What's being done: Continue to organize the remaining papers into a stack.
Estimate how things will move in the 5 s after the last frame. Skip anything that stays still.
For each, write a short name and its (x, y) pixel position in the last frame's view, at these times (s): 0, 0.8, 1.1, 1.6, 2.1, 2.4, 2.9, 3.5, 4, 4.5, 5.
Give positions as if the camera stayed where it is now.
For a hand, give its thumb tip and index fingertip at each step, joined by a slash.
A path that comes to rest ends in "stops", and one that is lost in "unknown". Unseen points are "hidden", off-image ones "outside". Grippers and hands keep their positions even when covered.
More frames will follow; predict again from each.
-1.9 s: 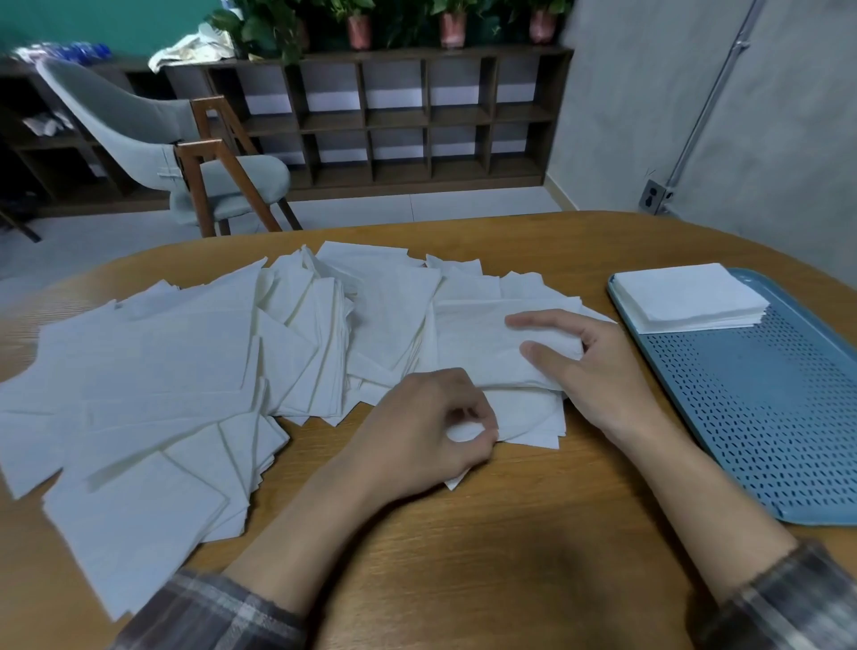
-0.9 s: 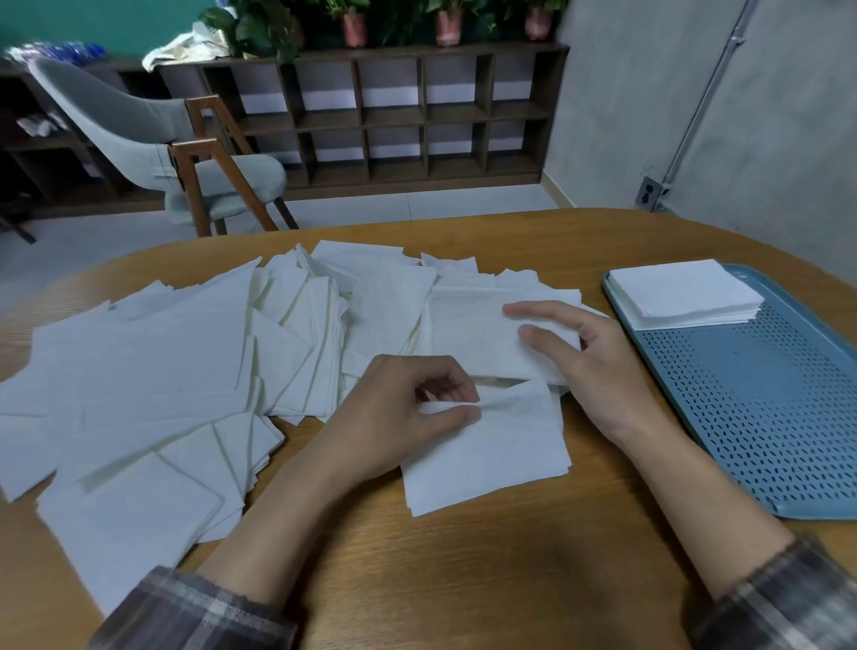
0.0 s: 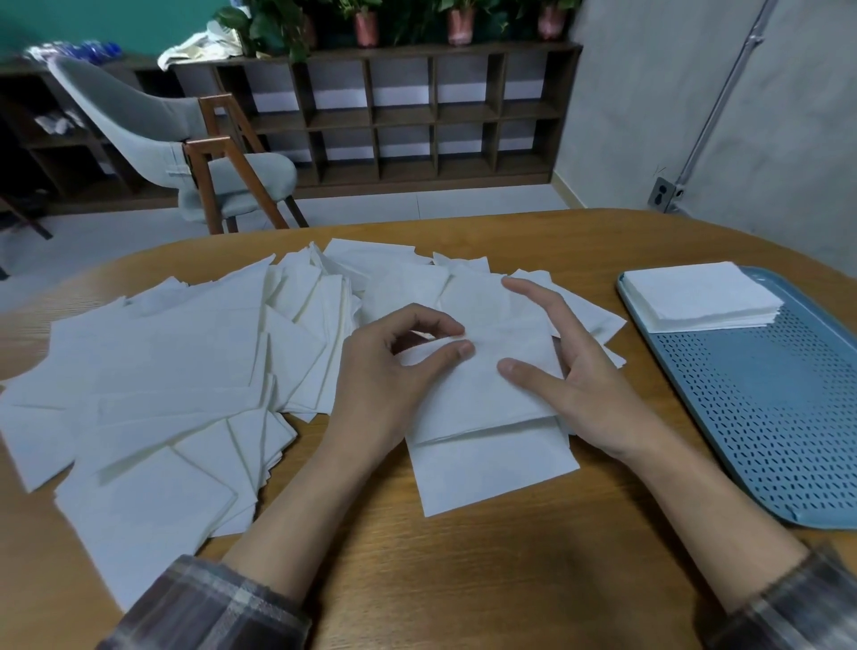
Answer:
stack of white paper napkins: (482, 383) (522, 334) (517, 340) (493, 380) (483, 380) (484, 375) (489, 361) (526, 330) (533, 306) (524, 334) (487, 378)
white paper napkin: (493, 466) (493, 466) (515, 439) (490, 390) (481, 383) (482, 377) hidden hidden hidden hidden hidden
white paper napkin: hidden hidden hidden hidden hidden hidden hidden (530, 399) (506, 360) (501, 378) (484, 385)
left hand: (466, 344)/(459, 332) (516, 453)/(498, 414) (507, 477)/(505, 461) (476, 359)/(473, 351) (464, 341)/(458, 326) (459, 334)/(448, 320) (448, 329)/(442, 307) (508, 408)/(512, 408) (464, 332)/(468, 347) (480, 349)/(454, 283) (468, 353)/(478, 350)
right hand: (496, 360)/(500, 279) (544, 339)/(526, 313) (539, 342)/(519, 318) (509, 355)/(499, 350) (496, 355)/(503, 278) (504, 346)/(509, 275) (510, 361)/(497, 339) (547, 331)/(530, 304) (545, 317)/(521, 308) (536, 325)/(527, 321) (501, 360)/(506, 279)

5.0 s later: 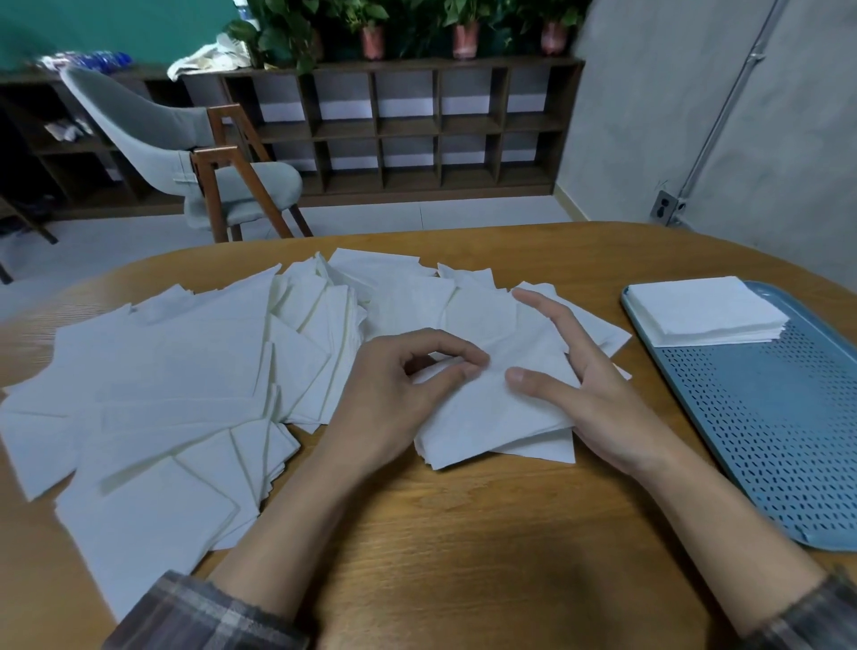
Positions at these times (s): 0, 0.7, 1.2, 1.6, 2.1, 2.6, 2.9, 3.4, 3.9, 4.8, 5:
stack of white paper napkins: (493, 391) (492, 368) (524, 354) (524, 352) (523, 368) (502, 378) (497, 387) (499, 370) (511, 365) (530, 343) (530, 342)
white paper napkin: (490, 399) (492, 368) hidden hidden hidden hidden hidden hidden hidden hidden hidden
white paper napkin: (542, 446) (542, 446) (542, 446) (534, 413) (516, 382) (496, 373) (498, 393) (502, 371) hidden hidden hidden
white paper napkin: hidden hidden hidden hidden hidden hidden hidden hidden (513, 424) (531, 400) (524, 416)
left hand: (474, 366)/(484, 364) (460, 345)/(450, 310) (524, 451)/(526, 419) (500, 407)/(501, 410) (476, 353)/(484, 351) (463, 349)/(445, 306) (481, 365)/(467, 316) (466, 331)/(451, 296) (484, 366)/(460, 302) (482, 393)/(480, 392) (482, 432)/(476, 431)
right hand: (507, 374)/(512, 293) (536, 361)/(523, 304) (541, 356)/(530, 317) (551, 353)/(532, 314) (517, 361)/(507, 352) (526, 359)/(519, 333) (514, 366)/(517, 293) (537, 351)/(553, 272) (531, 363)/(516, 338) (547, 347)/(534, 310) (548, 347)/(535, 309)

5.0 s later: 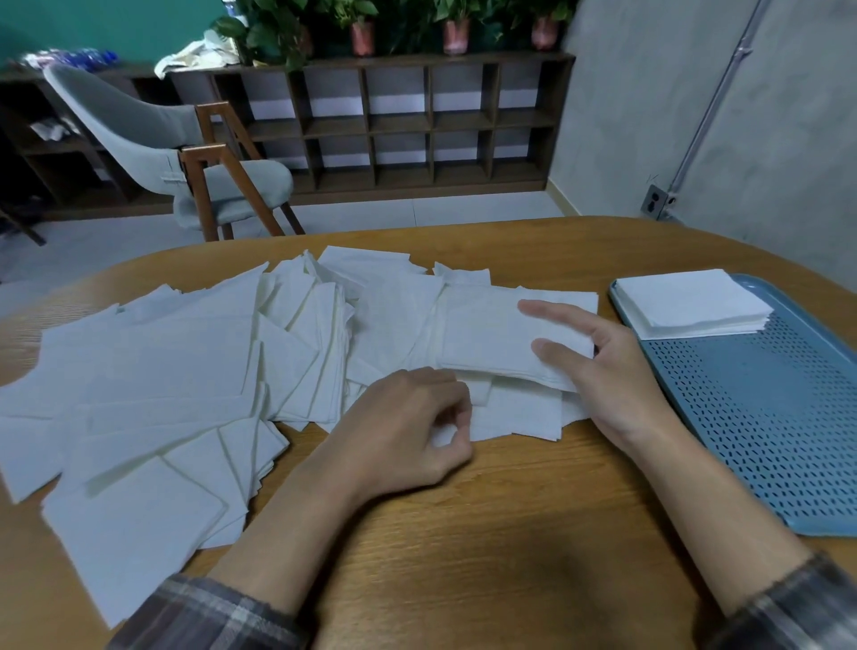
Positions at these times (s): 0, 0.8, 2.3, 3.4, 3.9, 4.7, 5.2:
stack of white paper napkins: (517, 336) (520, 331) (528, 340) (476, 398) (476, 394) (515, 340) (516, 335)
white paper napkin: (512, 410) (517, 416) (473, 388) (473, 398) (476, 393) hidden hidden
white paper napkin: hidden hidden hidden hidden hidden (492, 433) (514, 426)
left hand: (470, 427)/(464, 425) (499, 433)/(495, 432) (451, 337)/(462, 361) (464, 358)/(455, 334) (462, 358)/(454, 332) (472, 362)/(446, 323) (499, 414)/(480, 423)
right hand: (535, 341)/(522, 303) (541, 338)/(525, 301) (502, 364)/(493, 327) (489, 375)/(488, 295) (493, 362)/(490, 295) (531, 343)/(518, 316) (530, 341)/(515, 312)

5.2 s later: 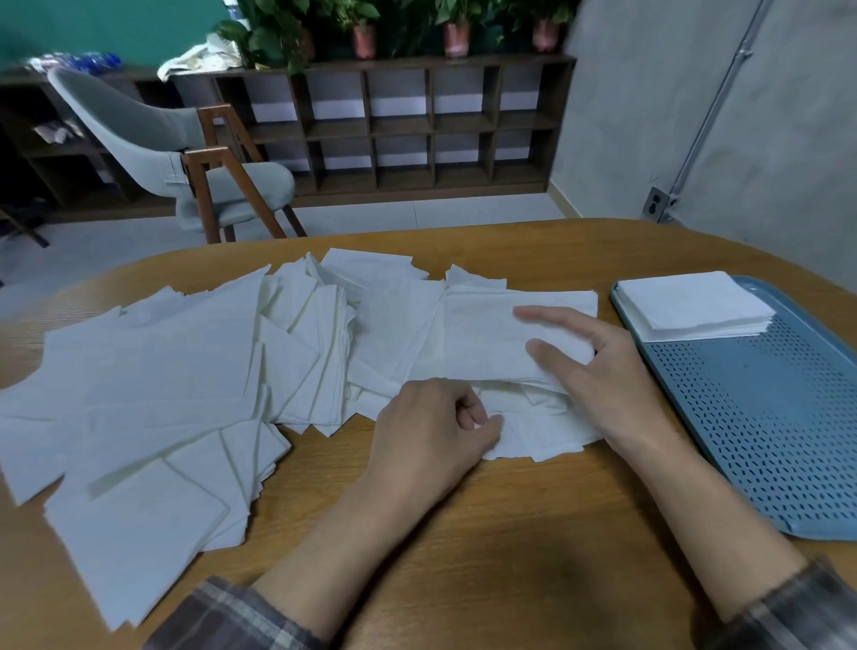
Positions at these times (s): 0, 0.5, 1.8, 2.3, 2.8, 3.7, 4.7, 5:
stack of white paper napkins: (517, 338) (516, 337) (513, 330) (505, 328) (521, 354) (481, 358) (516, 347) (525, 327)
white paper napkin: (516, 429) (508, 416) (459, 397) (472, 387) (471, 375) (481, 357) hidden hidden
white paper napkin: hidden hidden (533, 456) (533, 456) (533, 456) (533, 456) (521, 393) (485, 420)
left hand: (501, 416)/(481, 425) (478, 394)/(473, 404) (404, 348)/(436, 358) (442, 356)/(440, 354) (440, 330)/(446, 326) (453, 342)/(436, 297) (474, 377)/(475, 382) (457, 343)/(461, 352)
right hand: (532, 344)/(516, 314) (533, 344)/(514, 313) (505, 363)/(503, 352) (515, 355)/(516, 364) (503, 361)/(501, 297) (520, 358)/(516, 286) (534, 349)/(513, 326) (509, 349)/(493, 361)

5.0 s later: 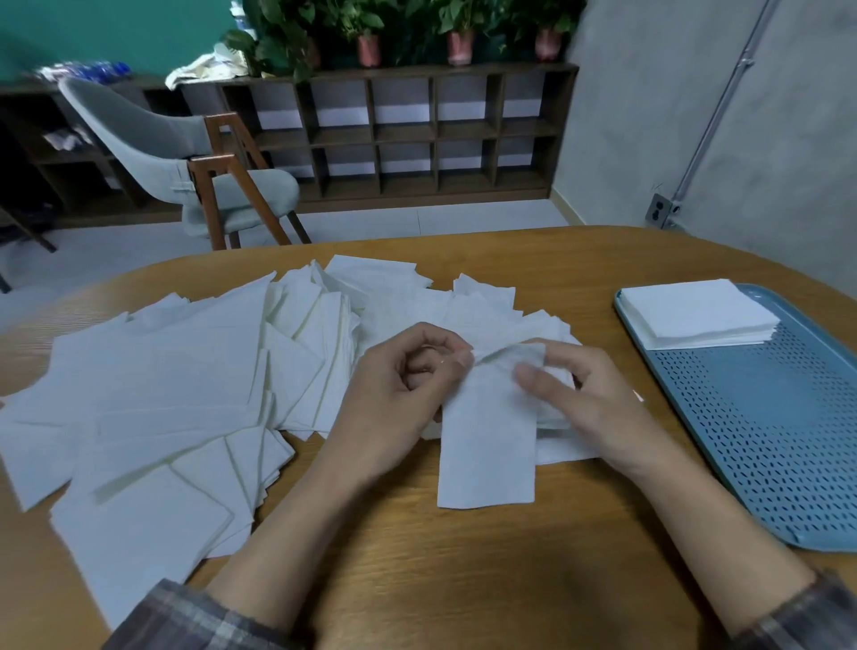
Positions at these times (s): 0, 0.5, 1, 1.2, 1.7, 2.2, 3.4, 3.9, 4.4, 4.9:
stack of white paper napkins: (529, 335) (517, 378) (485, 403) (488, 382) (502, 369) (512, 353) (536, 361) (487, 402) (494, 376) (498, 370)
white paper napkin: (489, 429) (473, 394) (478, 404) (488, 379) hidden hidden hidden hidden hidden hidden
white paper napkin: (565, 445) (565, 445) (565, 445) (565, 445) (565, 445) (565, 435) (481, 395) (477, 407) (491, 377) hidden
left hand: (461, 351)/(465, 360) (459, 360)/(444, 315) (469, 371)/(463, 325) (452, 329)/(437, 305) (485, 375)/(457, 305) (534, 446)/(533, 442) (468, 367)/(455, 312) (471, 371)/(464, 321) (464, 340)/(446, 302) (476, 357)/(450, 297)
right hand: (513, 357)/(496, 369) (505, 372)/(493, 339) (501, 364)/(492, 302) (524, 350)/(523, 280) (521, 373)/(505, 347) (531, 357)/(514, 331) (518, 356)/(510, 340) (494, 381)/(502, 293) (524, 360)/(542, 269) (520, 381)/(505, 353)

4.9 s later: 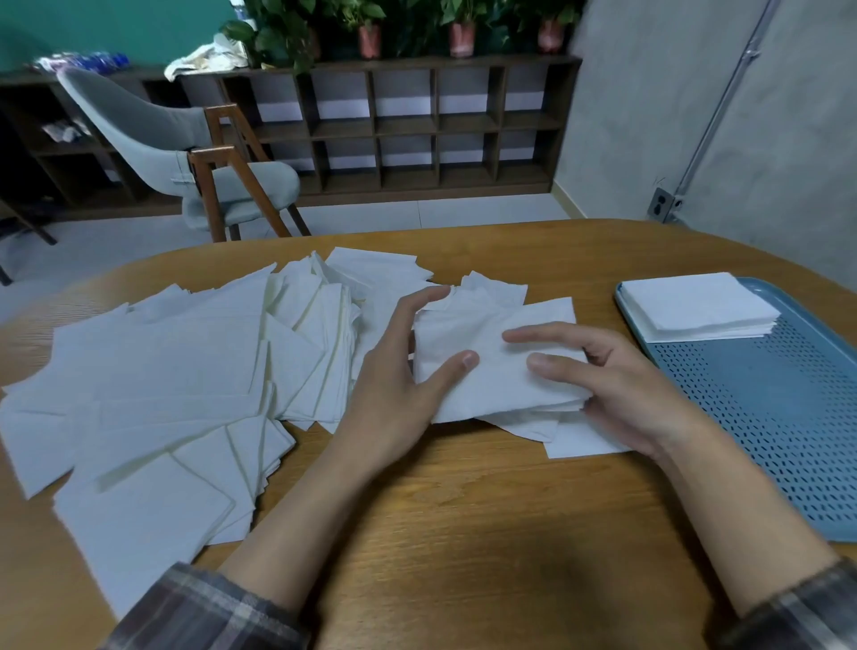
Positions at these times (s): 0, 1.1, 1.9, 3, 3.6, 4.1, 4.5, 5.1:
stack of white paper napkins: (498, 360) (524, 333) (538, 317) (529, 333) (539, 370) (496, 377) (481, 384) (483, 355)
white paper napkin: hidden (538, 384) (479, 348) (475, 376) (465, 390) (475, 388) (478, 381) (483, 353)
left hand: (476, 348)/(451, 288) (494, 370)/(495, 369) (407, 306)/(418, 316) (447, 348)/(455, 347) (454, 339)/(454, 344) (460, 342)/(462, 343) (465, 341)/(453, 330) (462, 339)/(434, 288)
right hand: (519, 371)/(505, 343) (539, 346)/(524, 306) (581, 319)/(514, 323) (508, 367)/(495, 319) (505, 346)/(493, 317) (498, 362)/(494, 302) (502, 353)/(498, 285) (538, 342)/(543, 262)

